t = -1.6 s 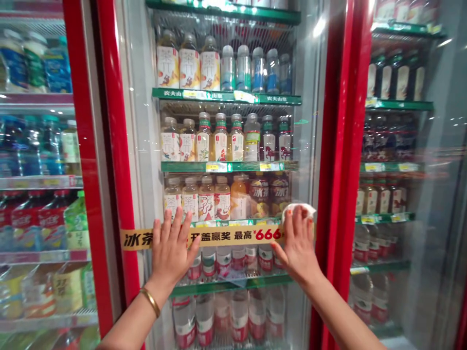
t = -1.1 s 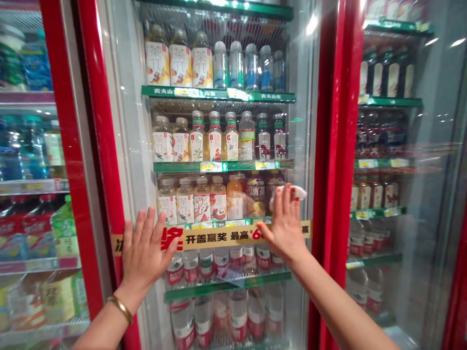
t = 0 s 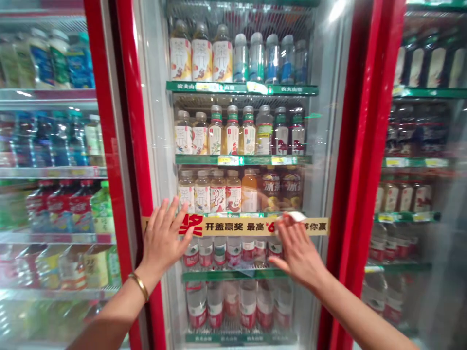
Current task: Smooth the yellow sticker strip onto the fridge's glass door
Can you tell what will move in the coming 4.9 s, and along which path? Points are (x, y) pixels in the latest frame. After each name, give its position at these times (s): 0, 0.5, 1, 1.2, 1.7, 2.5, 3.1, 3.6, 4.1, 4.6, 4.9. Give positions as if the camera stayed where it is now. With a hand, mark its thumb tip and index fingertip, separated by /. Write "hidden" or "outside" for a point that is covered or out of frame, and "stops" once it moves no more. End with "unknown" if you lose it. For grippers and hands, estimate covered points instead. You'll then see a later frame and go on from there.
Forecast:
crumpled white tissue: (293, 219) (253, 220) (243, 181) (224, 163) (166, 202) (262, 241) (324, 213) (327, 223) (314, 229) (287, 219) (319, 196)
left hand: (193, 226)/(188, 205) (199, 226)/(180, 204) (192, 226)/(175, 205) (196, 229)/(172, 207) (188, 242)/(162, 216) (213, 234)/(208, 214) stops
right hand: (265, 253)/(278, 219) (233, 260)/(237, 222) (221, 222)/(224, 186) (206, 209)/(209, 170) (174, 225)/(160, 206) (246, 266)/(254, 238) (276, 232)/(305, 212) (285, 237)/(315, 220) (274, 246)/(297, 226) (256, 252)/(274, 220) (281, 214)/(307, 192)

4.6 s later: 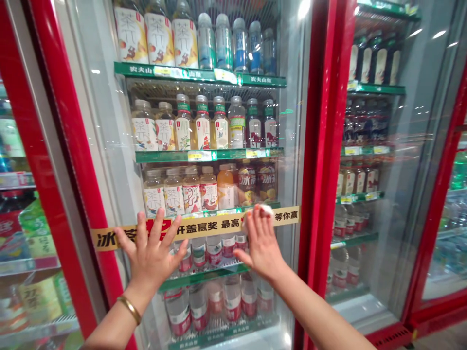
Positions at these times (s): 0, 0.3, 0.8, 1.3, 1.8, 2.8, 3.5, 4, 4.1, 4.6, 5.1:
crumpled white tissue: (263, 212) (291, 186) (287, 187) (261, 230) (274, 227) (273, 207) (238, 211) (201, 242) (229, 233) (246, 227) (285, 219)
left hand: (185, 238)/(181, 218) (187, 238)/(181, 219) (186, 239)/(180, 218) (185, 238)/(180, 218) (187, 238)/(180, 219) (188, 239)/(180, 218) (178, 250)/(164, 231) (168, 253)/(164, 232) (168, 253)/(164, 232) (178, 252)/(172, 233) (191, 251)/(185, 232)
right hand: (234, 250)/(250, 214) (257, 208)/(280, 184) (248, 211)/(273, 186) (238, 263)/(250, 229) (246, 262)/(249, 233) (239, 242)/(246, 215) (212, 246)/(222, 215) (189, 280)/(187, 246) (207, 265)/(208, 237) (228, 248)/(235, 223) (251, 238)/(267, 217)

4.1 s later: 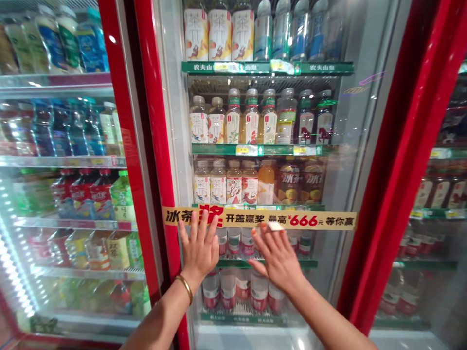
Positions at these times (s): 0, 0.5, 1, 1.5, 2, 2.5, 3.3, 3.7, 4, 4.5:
crumpled white tissue: (273, 227) (291, 224) (338, 223) (342, 229) (314, 232) (299, 227) (296, 227) (312, 195) (352, 206) (343, 198)
left hand: (215, 236)/(216, 217) (223, 236)/(222, 218) (234, 238)/(233, 220) stops
right hand: (249, 253)/(254, 228) (269, 241)/(282, 219) (292, 236)/(316, 217) (300, 242)/(329, 226) (283, 251)/(301, 230) (276, 250)/(287, 224) (280, 245)/(287, 219) (282, 222)/(295, 194) (305, 222)/(332, 203) (296, 218)/(327, 195)

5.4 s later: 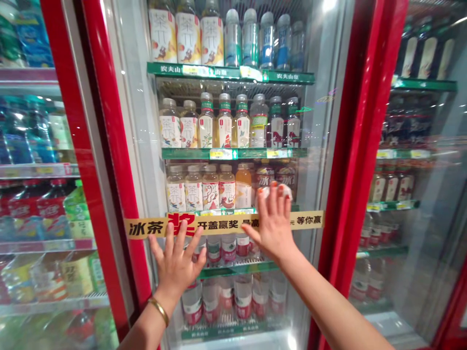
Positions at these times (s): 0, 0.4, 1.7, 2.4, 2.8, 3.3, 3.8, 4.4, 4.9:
crumpled white tissue: (275, 194) (292, 182) (183, 157) (290, 222) (278, 260) (305, 260) (300, 258) (269, 239) (301, 205)
left hand: (207, 246)/(202, 228) (193, 246)/(187, 228) (195, 252)/(192, 231) (199, 245)/(197, 228) (202, 243)/(200, 225) stops
right hand: (241, 226)/(261, 192) (252, 207)/(277, 178) (152, 202)/(150, 167) (264, 239)/(277, 218) (253, 272)/(264, 252) (272, 268)/(293, 254) (271, 269)/(290, 253) (246, 267)/(250, 238) (273, 218)/(301, 196)

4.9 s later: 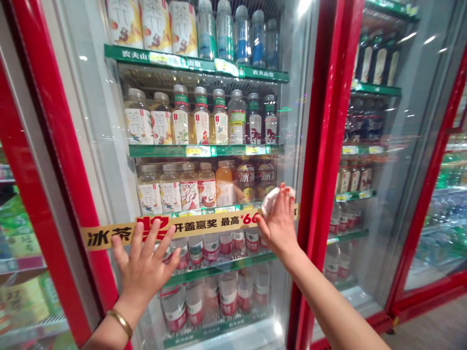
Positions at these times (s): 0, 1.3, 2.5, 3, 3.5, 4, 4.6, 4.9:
crumpled white tissue: (277, 199) (281, 181) (248, 250) (272, 252) (285, 239) (282, 211) (246, 227) (265, 201)
right hand: (251, 215)/(275, 191) (248, 195)/(276, 169) (227, 275)/(231, 251) (247, 264)/(264, 244) (260, 251)/(281, 235) (249, 231)/(271, 209) (227, 257)/(228, 228) (238, 228)/(252, 200)

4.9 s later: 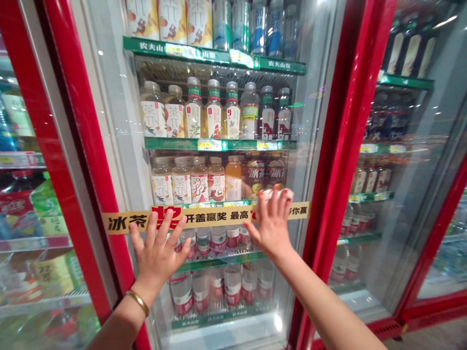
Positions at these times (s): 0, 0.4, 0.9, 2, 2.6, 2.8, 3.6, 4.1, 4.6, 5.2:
crumpled white tissue: (276, 197) (287, 184) (274, 181) (259, 180) (272, 148) (222, 179) (251, 125) (245, 133) (266, 181) (255, 239)
left hand: (190, 236)/(185, 218) (191, 237)/(185, 217) (191, 237)/(186, 218) (187, 236)/(179, 217) (188, 235)/(179, 215) (188, 235)/(179, 214) (188, 234)/(179, 215) (177, 210)/(170, 187) (182, 197)/(175, 170) (182, 198)/(176, 171)
right hand: (247, 222)/(263, 196) (259, 200)/(283, 177) (244, 206)/(260, 178) (231, 211)/(236, 179) (232, 172)/(254, 139) (205, 218)/(200, 182) (203, 154)/(235, 110) (206, 167)/(221, 128) (235, 204)/(250, 173) (237, 257)/(238, 237)

